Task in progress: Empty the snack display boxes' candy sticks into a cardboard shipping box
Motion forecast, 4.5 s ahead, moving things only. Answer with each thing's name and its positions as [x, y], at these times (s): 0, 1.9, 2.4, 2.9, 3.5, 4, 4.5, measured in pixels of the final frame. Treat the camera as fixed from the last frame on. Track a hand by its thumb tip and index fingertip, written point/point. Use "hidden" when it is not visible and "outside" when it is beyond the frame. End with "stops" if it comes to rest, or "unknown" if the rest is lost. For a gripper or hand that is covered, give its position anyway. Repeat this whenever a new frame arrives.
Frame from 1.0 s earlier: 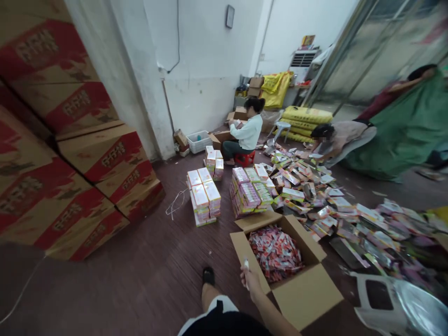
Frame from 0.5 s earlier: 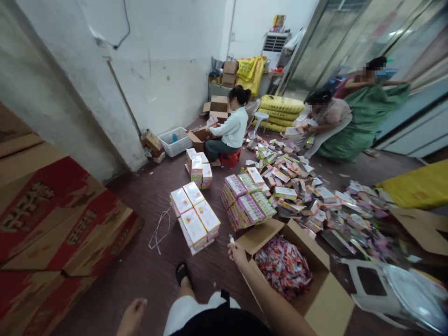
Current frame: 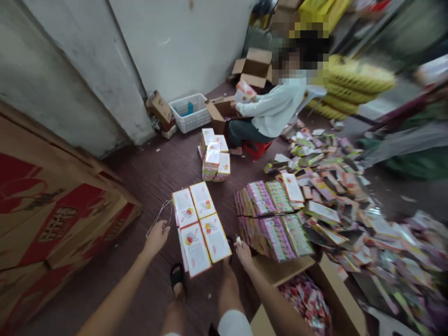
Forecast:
orange and white candy box: [185, 207] [185, 207] [185, 207] [185, 207] [185, 207] [173, 187] hidden
pink and yellow candy box: hidden [166, 222] [166, 222] [167, 223] [158, 231] [196, 219] [196, 219]
left hand: [169, 226]/[168, 223] [199, 203]/[196, 203] [187, 203]/[185, 202] [174, 216]/[160, 220] [157, 226]/[147, 228] [179, 195]/[171, 194] unknown

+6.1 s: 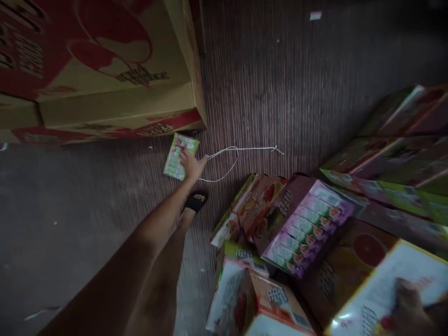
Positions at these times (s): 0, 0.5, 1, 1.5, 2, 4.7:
green candy box: [181, 156] [190, 169] [342, 251] [355, 245] stops
yellow and white candy box: [383, 293] [385, 294] [375, 290] [373, 279] stops
left hand: [208, 159]/[186, 148] [195, 173]/[179, 154] [392, 323]/[346, 238] [435, 314]/outside [424, 299]/outside outside

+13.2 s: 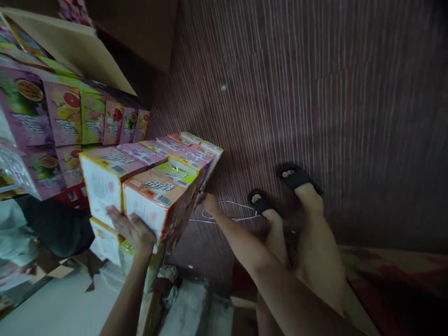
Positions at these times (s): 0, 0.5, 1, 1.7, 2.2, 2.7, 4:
small white box cutter: hidden hidden [209, 182] [206, 183] [203, 184] [201, 202] [137, 308]
left hand: [132, 217]/[110, 211] [132, 216]/[109, 212] [132, 217]/[109, 211] [135, 215]/[112, 209] [132, 217]/[108, 212] [132, 217]/[109, 212] [97, 261]/[95, 243]
right hand: [202, 201]/[201, 204] [195, 201]/[195, 204] [211, 182]/[209, 184] [204, 189]/[203, 191] [203, 183]/[200, 185] [197, 206]/[194, 206] [117, 315]/[148, 293]

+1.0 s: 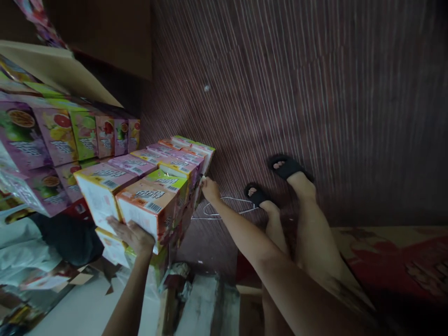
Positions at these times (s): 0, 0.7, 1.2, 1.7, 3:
small white box cutter: [203, 180] [200, 182] [197, 183] [196, 200] [141, 298]
left hand: [131, 221]/[110, 218] [133, 220]/[113, 217] [131, 221]/[110, 220] [131, 222]/[111, 219] [104, 263]/[102, 248]
right hand: [204, 180]/[204, 182] [200, 187]/[200, 189] [196, 183]/[194, 184] [192, 204]/[191, 205] [124, 305]/[151, 285]

